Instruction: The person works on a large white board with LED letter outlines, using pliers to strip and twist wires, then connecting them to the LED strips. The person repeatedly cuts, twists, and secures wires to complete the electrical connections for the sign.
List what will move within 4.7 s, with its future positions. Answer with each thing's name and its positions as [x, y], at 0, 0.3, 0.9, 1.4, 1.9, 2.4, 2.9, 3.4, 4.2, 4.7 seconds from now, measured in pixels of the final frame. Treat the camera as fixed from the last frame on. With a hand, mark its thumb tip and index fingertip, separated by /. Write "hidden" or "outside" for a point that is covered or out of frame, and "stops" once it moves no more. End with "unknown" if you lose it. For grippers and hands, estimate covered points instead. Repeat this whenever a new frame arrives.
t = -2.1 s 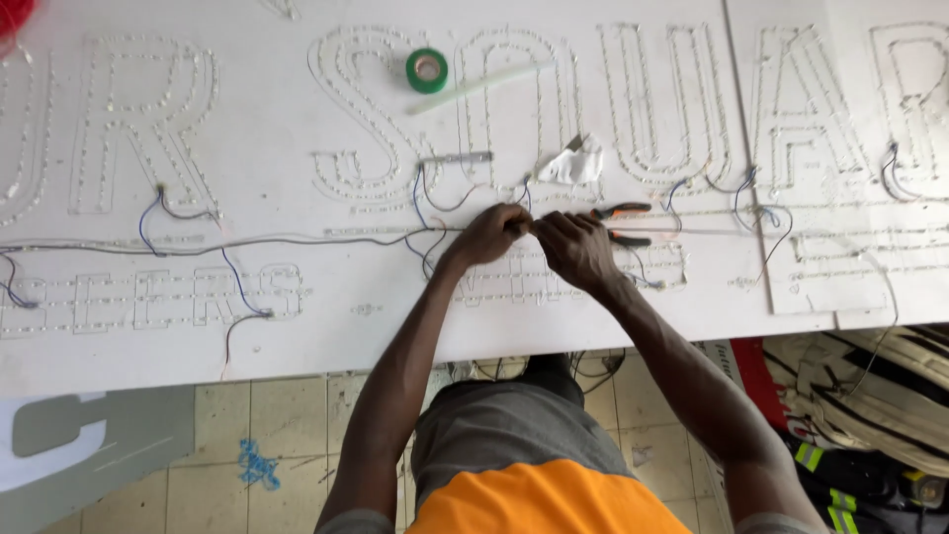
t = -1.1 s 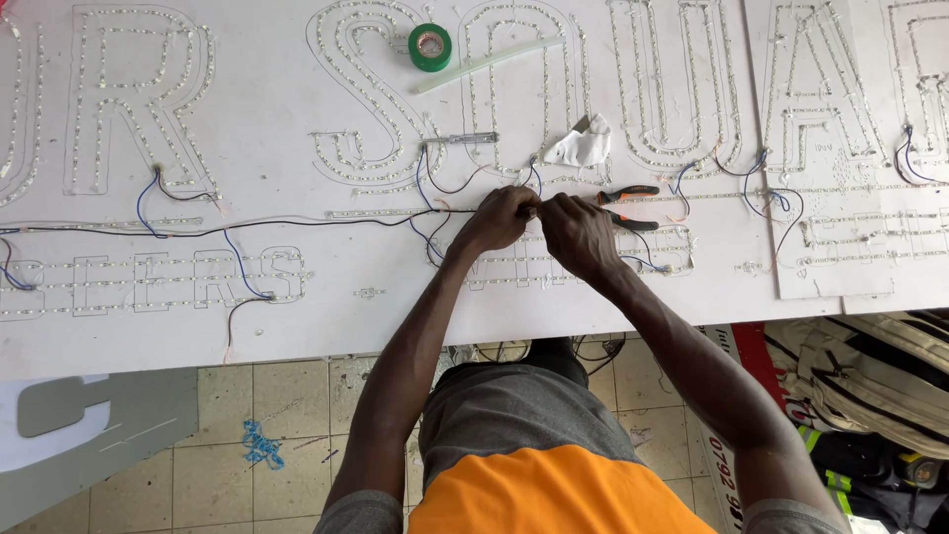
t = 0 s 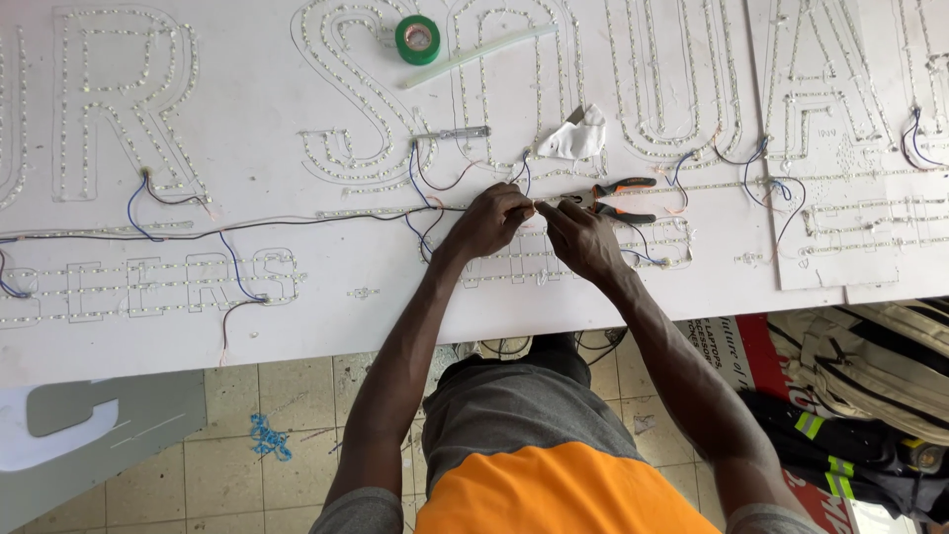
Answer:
right hand: [555, 217]/[536, 209] [546, 217]/[537, 212] [538, 214]/[536, 199] [537, 207]/[536, 209] [543, 215]/[536, 203] [540, 210]/[531, 216] [535, 212]/[541, 214] [549, 196]/[555, 208] [536, 205]/[533, 211] [539, 205]/[539, 214]

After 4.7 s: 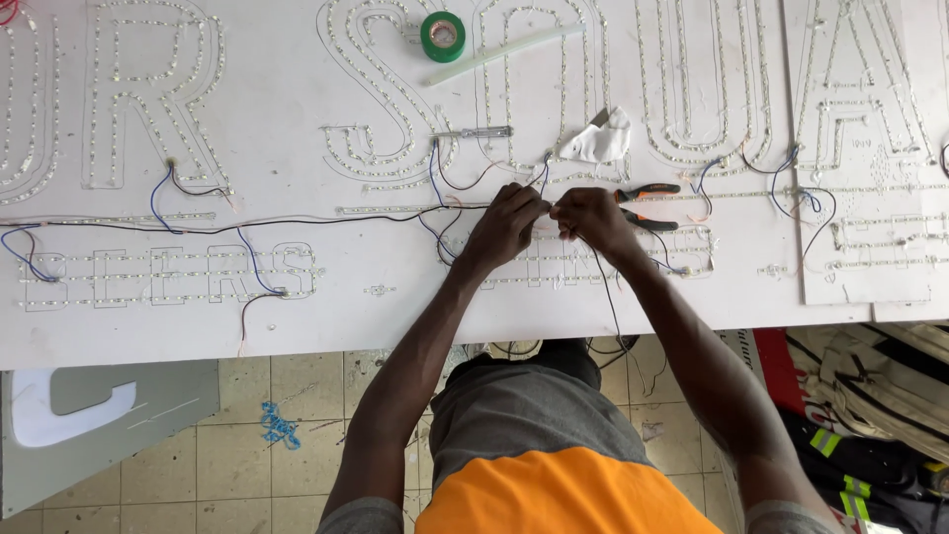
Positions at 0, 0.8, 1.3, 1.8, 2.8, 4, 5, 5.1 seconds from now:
long black wire: [467, 206] [466, 207] [468, 209] [469, 208] [576, 216] [602, 200] [595, 223] [598, 222]
left hand: [541, 210]/[548, 214] [540, 209]/[548, 213] [543, 211]/[549, 215] [544, 213]/[549, 217] [558, 207]/[551, 212] [636, 224]/[629, 224] [641, 218]/[632, 220] [641, 214]/[636, 214]
right hand: [556, 210]/[555, 219] [550, 211]/[545, 218] [561, 212]/[561, 214] [556, 210]/[554, 225] [716, 279]/[714, 286] [810, 226]/[799, 209] [686, 238]/[674, 221] [669, 234]/[665, 206]

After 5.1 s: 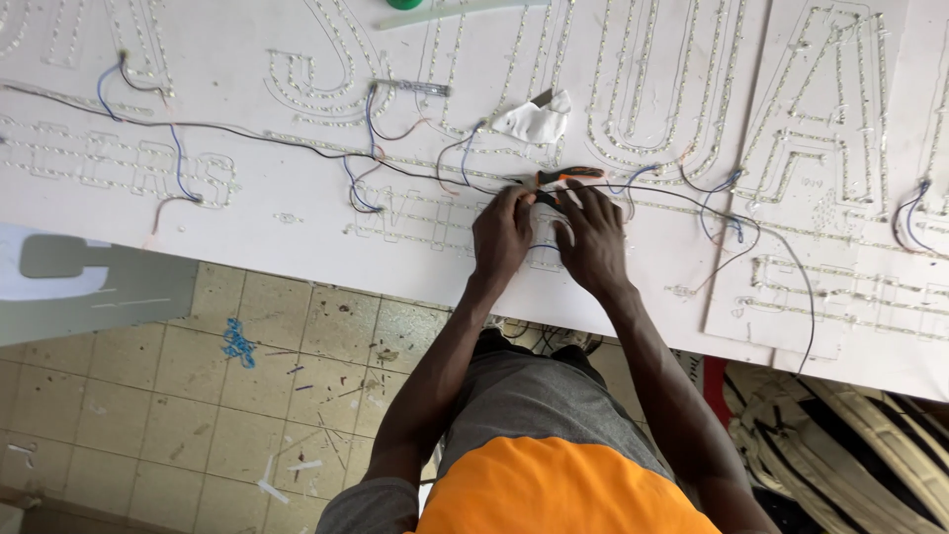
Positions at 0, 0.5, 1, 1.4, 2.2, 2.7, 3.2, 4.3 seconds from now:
orange and black pliers: [558, 185] [592, 208] [698, 226] [740, 252] [547, 238] [546, 220] stops
long black wire: [489, 193] [544, 193] [550, 191] [551, 197] [480, 174] [482, 182] [522, 191] [508, 189]
left hand: [531, 194]/[530, 194] [543, 195]/[539, 189] [538, 192]/[542, 188] [539, 200]/[544, 200] [554, 183]/[554, 187] [538, 197]/[557, 162] [498, 173]/[515, 166] [454, 172]/[476, 166]
right hand: [558, 221]/[556, 191] [585, 255]/[587, 210] [715, 246]/[710, 218] [711, 253]/[709, 241] [529, 261]/[529, 235] [532, 238]/[532, 228] [523, 245]/[530, 217] [529, 242]/[539, 212]

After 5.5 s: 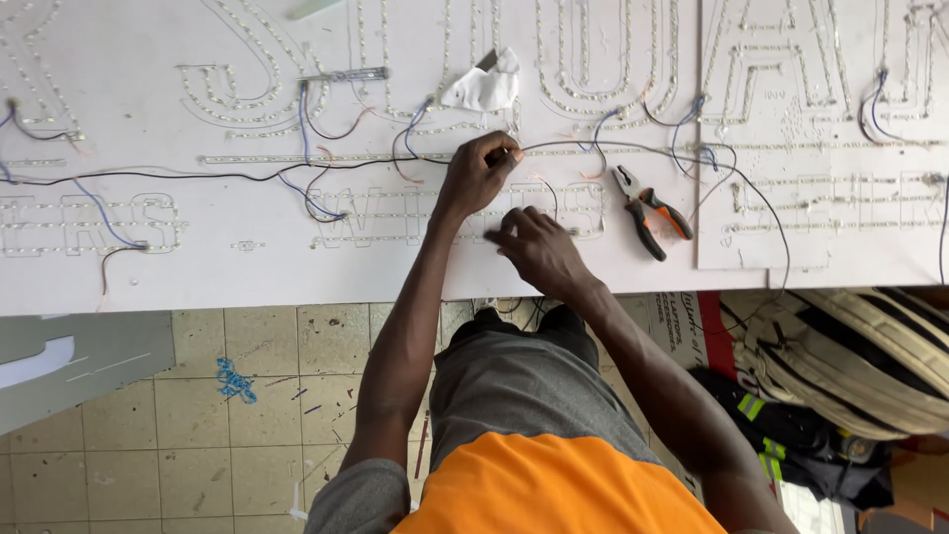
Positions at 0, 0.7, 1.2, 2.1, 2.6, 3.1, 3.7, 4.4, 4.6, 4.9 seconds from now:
long black wire: [522, 150] [501, 158] [515, 154] [518, 170] [520, 170] [516, 169] [520, 167] stops
left hand: [516, 152]/[520, 157] [511, 168]/[520, 145] [527, 174]/[517, 152] [519, 165]/[528, 165] [521, 171]/[525, 178] [520, 175]/[525, 181] [523, 178]/[528, 172] [523, 178]/[529, 180] [522, 179]/[529, 181] [523, 175]/[527, 173]
right hand: [497, 249]/[491, 240] [525, 147]/[530, 148] [526, 145]/[530, 148] [526, 172]/[532, 166] [530, 181]/[525, 182] [536, 187]/[525, 177] [532, 164]/[530, 166] [547, 187]/[535, 177] [533, 182]/[531, 186] [531, 164]/[532, 173]

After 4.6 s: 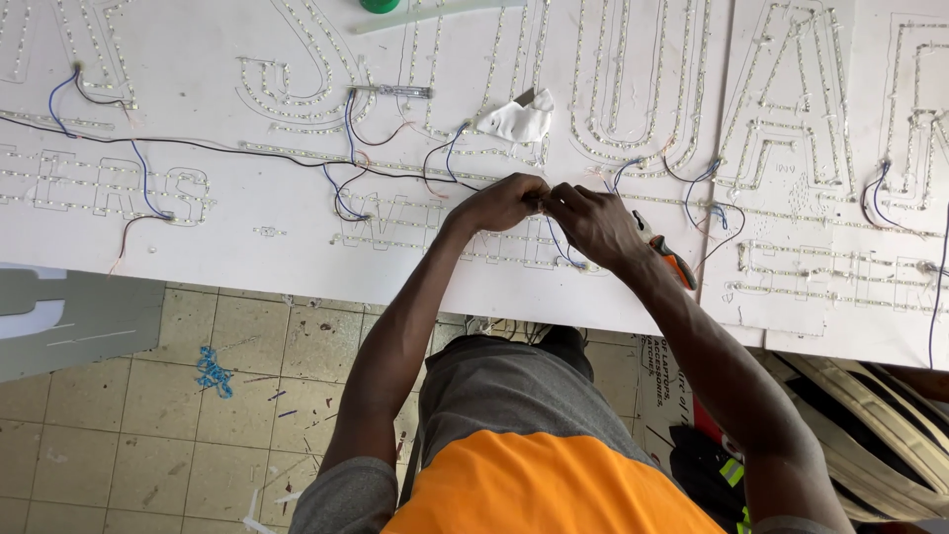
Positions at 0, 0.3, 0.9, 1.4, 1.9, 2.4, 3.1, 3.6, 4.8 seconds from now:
short blue lead wire: [555, 234] [561, 231] [543, 221] [567, 253] hidden hidden hidden hidden [553, 230]

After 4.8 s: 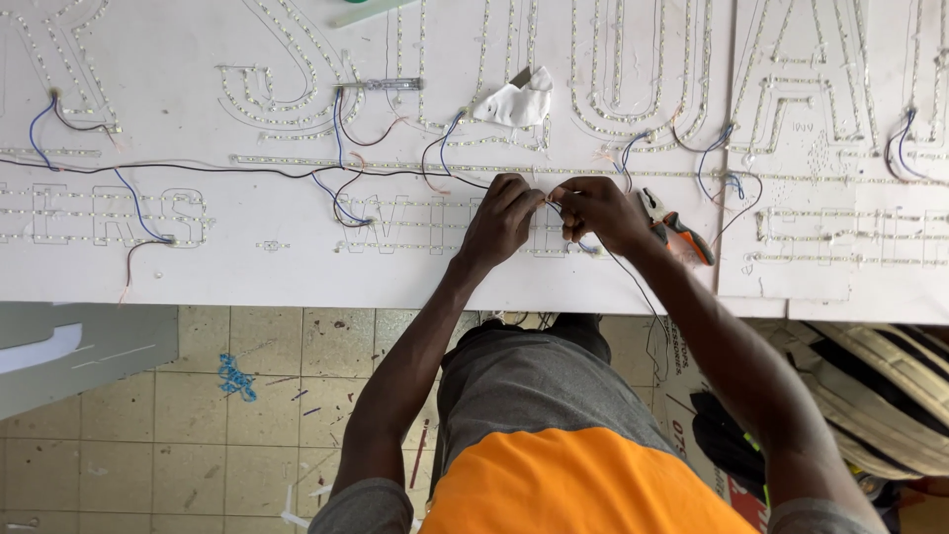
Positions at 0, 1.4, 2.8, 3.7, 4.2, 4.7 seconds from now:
long black wire: [546, 197] [543, 202] [576, 191] [628, 189] [627, 184] [625, 181]
short blue lead wire: [562, 220] [576, 237] [572, 211] stops
left hand: [540, 200]/[543, 203] [539, 201]/[545, 206] [545, 194]/[546, 199] [621, 181]/[622, 182] [619, 177]/[631, 181] [624, 174]/[634, 181]
right hand: [555, 193]/[550, 202] [552, 202]/[555, 210] [745, 187]/[742, 195] [719, 253]/[721, 245] [699, 249]/[681, 228] [664, 253]/[651, 222]

